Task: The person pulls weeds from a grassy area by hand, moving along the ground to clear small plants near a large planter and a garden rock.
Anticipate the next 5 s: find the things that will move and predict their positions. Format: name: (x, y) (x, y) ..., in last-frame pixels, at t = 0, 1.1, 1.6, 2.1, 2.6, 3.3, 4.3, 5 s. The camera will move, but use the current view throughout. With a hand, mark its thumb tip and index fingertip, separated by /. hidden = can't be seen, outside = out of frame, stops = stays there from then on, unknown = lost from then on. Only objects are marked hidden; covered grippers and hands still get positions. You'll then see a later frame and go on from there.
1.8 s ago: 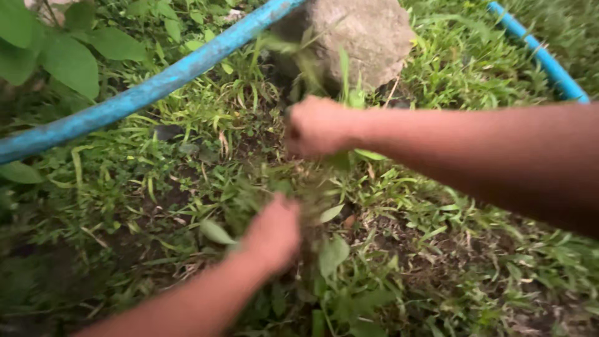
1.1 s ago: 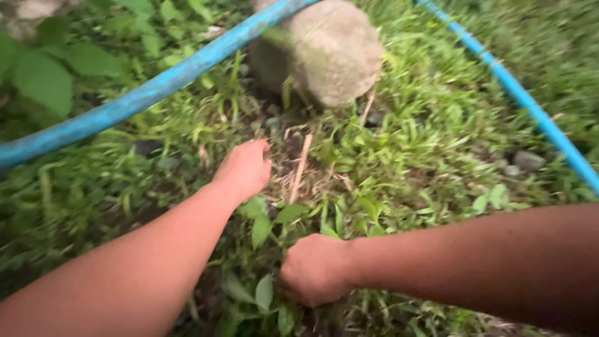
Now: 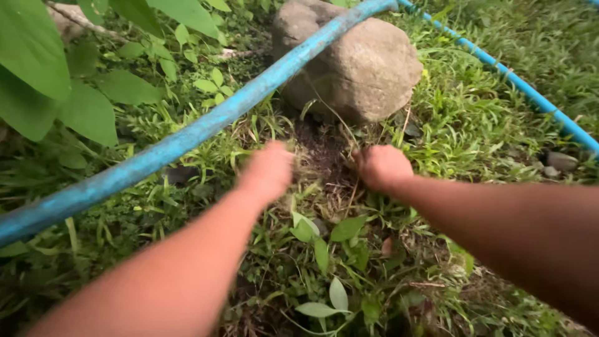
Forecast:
bunch of leafy weeds and grass: (329, 257) (329, 257) (319, 248) (335, 243) stops
small gray stone: (411, 130) (411, 130) (412, 124) (412, 117) (413, 111) hidden hidden (448, 104)
left hand: (282, 159)/(283, 158) (339, 209)/(328, 206) (342, 266)/(335, 261) (316, 171)/(311, 177) (317, 174)/(326, 148) (333, 189)/(335, 167) (318, 187)/(321, 177) (395, 138)/(373, 129)
right hand: (352, 150)/(367, 169) (351, 152)/(367, 156) (374, 121)/(382, 124) (378, 217)/(382, 212) (410, 119)/(418, 120) (421, 160)/(425, 153) (351, 187)/(343, 184) (438, 122)/(451, 129)

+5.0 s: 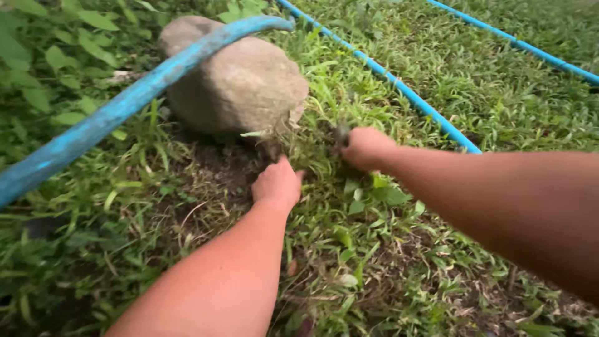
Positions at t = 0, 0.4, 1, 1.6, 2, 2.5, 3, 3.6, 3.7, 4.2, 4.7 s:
small gray stone: (342, 138) (328, 130) (293, 220) (336, 145) (273, 187) (265, 198) (232, 273) (242, 182) (243, 200) outside (191, 293)
left hand: (305, 174)/(282, 166) (338, 219)/(336, 217) (306, 178)/(274, 190) (283, 206)/(276, 208) (192, 229)/(171, 248) (299, 309)/(293, 310) (220, 301)/(175, 262) outside outside (125, 278)/(147, 260) (205, 304)/(186, 319)
right hand: (343, 152)/(358, 155) (313, 147)/(346, 148) (318, 239)/(329, 233) (342, 172)/(352, 166) (277, 205)/(281, 199) (263, 231)/(282, 214) (256, 288)/(269, 276) (234, 205)/(266, 193) (230, 228)/(249, 212) outside (210, 307)/(217, 277)

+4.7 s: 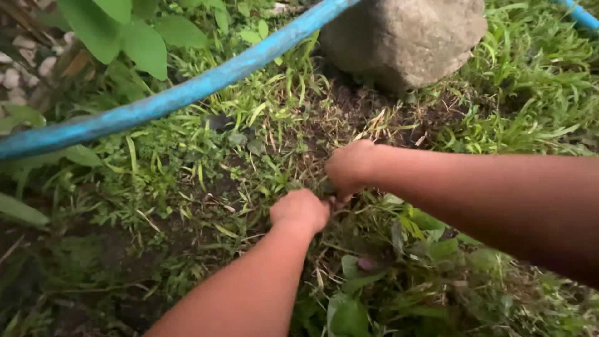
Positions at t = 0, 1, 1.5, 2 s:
left hand: (327, 204)/(305, 212) (305, 147)/(288, 155) (475, 175)/(477, 174) (391, 143)/(378, 153)
right hand: (337, 206)/(345, 185) (358, 192)/(360, 190) (479, 110)/(485, 111) (410, 136)/(425, 144)

